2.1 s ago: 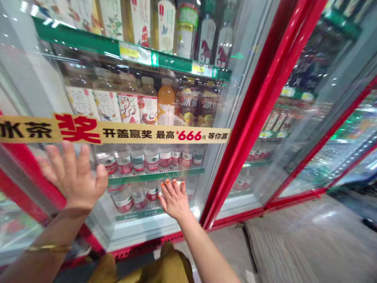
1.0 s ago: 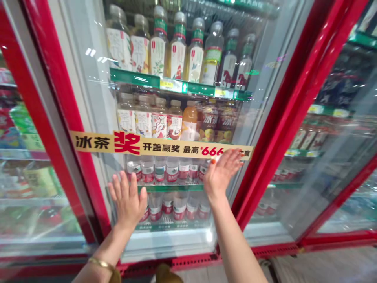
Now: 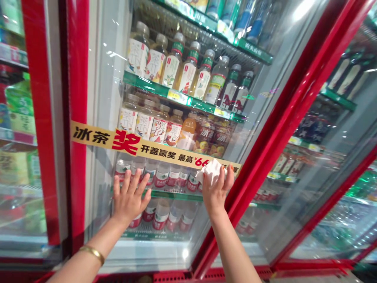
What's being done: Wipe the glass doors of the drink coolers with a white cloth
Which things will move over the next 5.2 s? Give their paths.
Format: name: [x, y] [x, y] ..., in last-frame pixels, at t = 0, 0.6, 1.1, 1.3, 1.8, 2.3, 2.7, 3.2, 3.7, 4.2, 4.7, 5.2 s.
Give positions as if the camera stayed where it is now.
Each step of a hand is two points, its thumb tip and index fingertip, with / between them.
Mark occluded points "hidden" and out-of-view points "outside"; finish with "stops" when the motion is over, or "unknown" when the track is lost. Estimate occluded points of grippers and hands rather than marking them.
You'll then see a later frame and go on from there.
white cloth: [211, 172] [196, 153] [125, 163] [113, 165] [191, 139] [224, 180] [221, 178] [218, 166] [210, 163] [194, 164] [177, 193] [199, 202]
left hand: [150, 188]/[148, 176] [126, 187]/[116, 173] [121, 196]/[101, 181] [122, 200]/[94, 183] [125, 197]/[108, 183] [130, 187]/[131, 174] [136, 183]/[136, 170] [136, 184]/[136, 170] [136, 184]/[136, 170] stops
right hand: [207, 174]/[222, 166] [172, 169]/[186, 149] [121, 180]/[110, 164] [111, 181]/[95, 167] [176, 152]/[184, 132] [203, 180]/[224, 173] [202, 180]/[223, 174] [197, 170]/[220, 162] [190, 169]/[213, 157] [176, 175]/[194, 158] [168, 203]/[176, 187] [181, 202]/[197, 190]

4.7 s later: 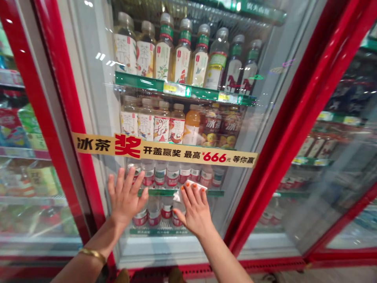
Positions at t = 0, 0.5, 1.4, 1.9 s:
white cloth: [189, 192] [214, 198] [221, 206] [239, 159]
right hand: [181, 202]/[188, 186] [195, 200]/[211, 187] [207, 207]/[226, 202] [220, 167]/[243, 155]

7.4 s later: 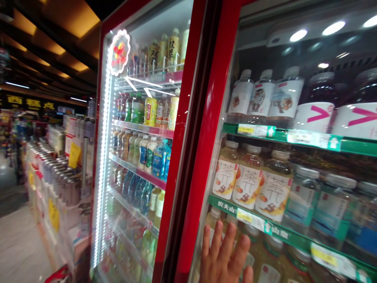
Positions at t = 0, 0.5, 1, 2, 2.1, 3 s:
white cloth: hidden hidden hidden outside hidden [217, 155]
left hand: [246, 260]/[244, 236] [241, 260]/[245, 237] [240, 259]/[247, 239] [244, 234]/[257, 218] [245, 235]/[257, 219] [230, 253]/[213, 223]

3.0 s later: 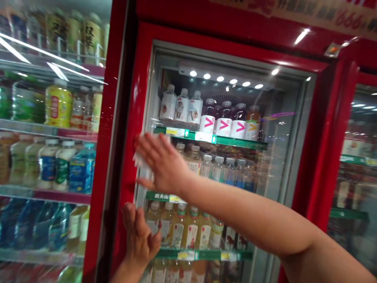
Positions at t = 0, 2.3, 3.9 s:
white cloth: [145, 156] [282, 121] [229, 239]
right hand: [139, 182]/[138, 150] [248, 134]/[274, 110] [221, 242]/[232, 226]

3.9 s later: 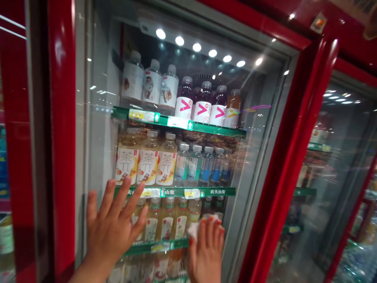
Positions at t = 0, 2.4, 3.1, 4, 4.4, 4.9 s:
white cloth: [201, 231] [194, 214] [226, 221] [207, 215] [209, 178] [120, 209]
left hand: [146, 205]/[142, 186] [144, 211]/[139, 188] [148, 211]/[142, 186] [146, 209]/[142, 188] [147, 207]/[123, 192] [106, 242]/[48, 222]
right hand: [194, 234]/[205, 218] [177, 232]/[193, 204] [203, 231]/[227, 219] [189, 230]/[209, 211] [191, 198]/[199, 174] [124, 236]/[102, 220]

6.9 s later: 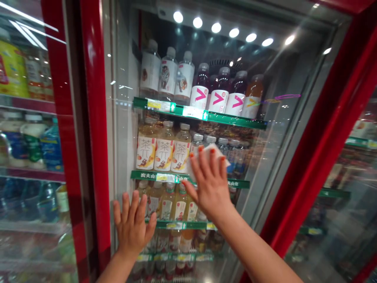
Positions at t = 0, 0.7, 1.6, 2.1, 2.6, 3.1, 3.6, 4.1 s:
white cloth: [210, 159] [137, 183] [130, 157] [176, 194] [173, 216] [158, 206] [140, 192] [145, 170]
left hand: [153, 212]/[145, 200] [125, 240]/[97, 220] [173, 193]/[151, 164] [195, 219]/[181, 184] [191, 239]/[189, 207] [189, 226]/[183, 207] [169, 206]/[152, 189] [177, 189]/[151, 166]
right hand: [187, 183]/[193, 158] [132, 210]/[117, 187] [234, 217]/[244, 204] [229, 214]/[237, 202] [231, 213]/[236, 202] [228, 214]/[237, 201] stops

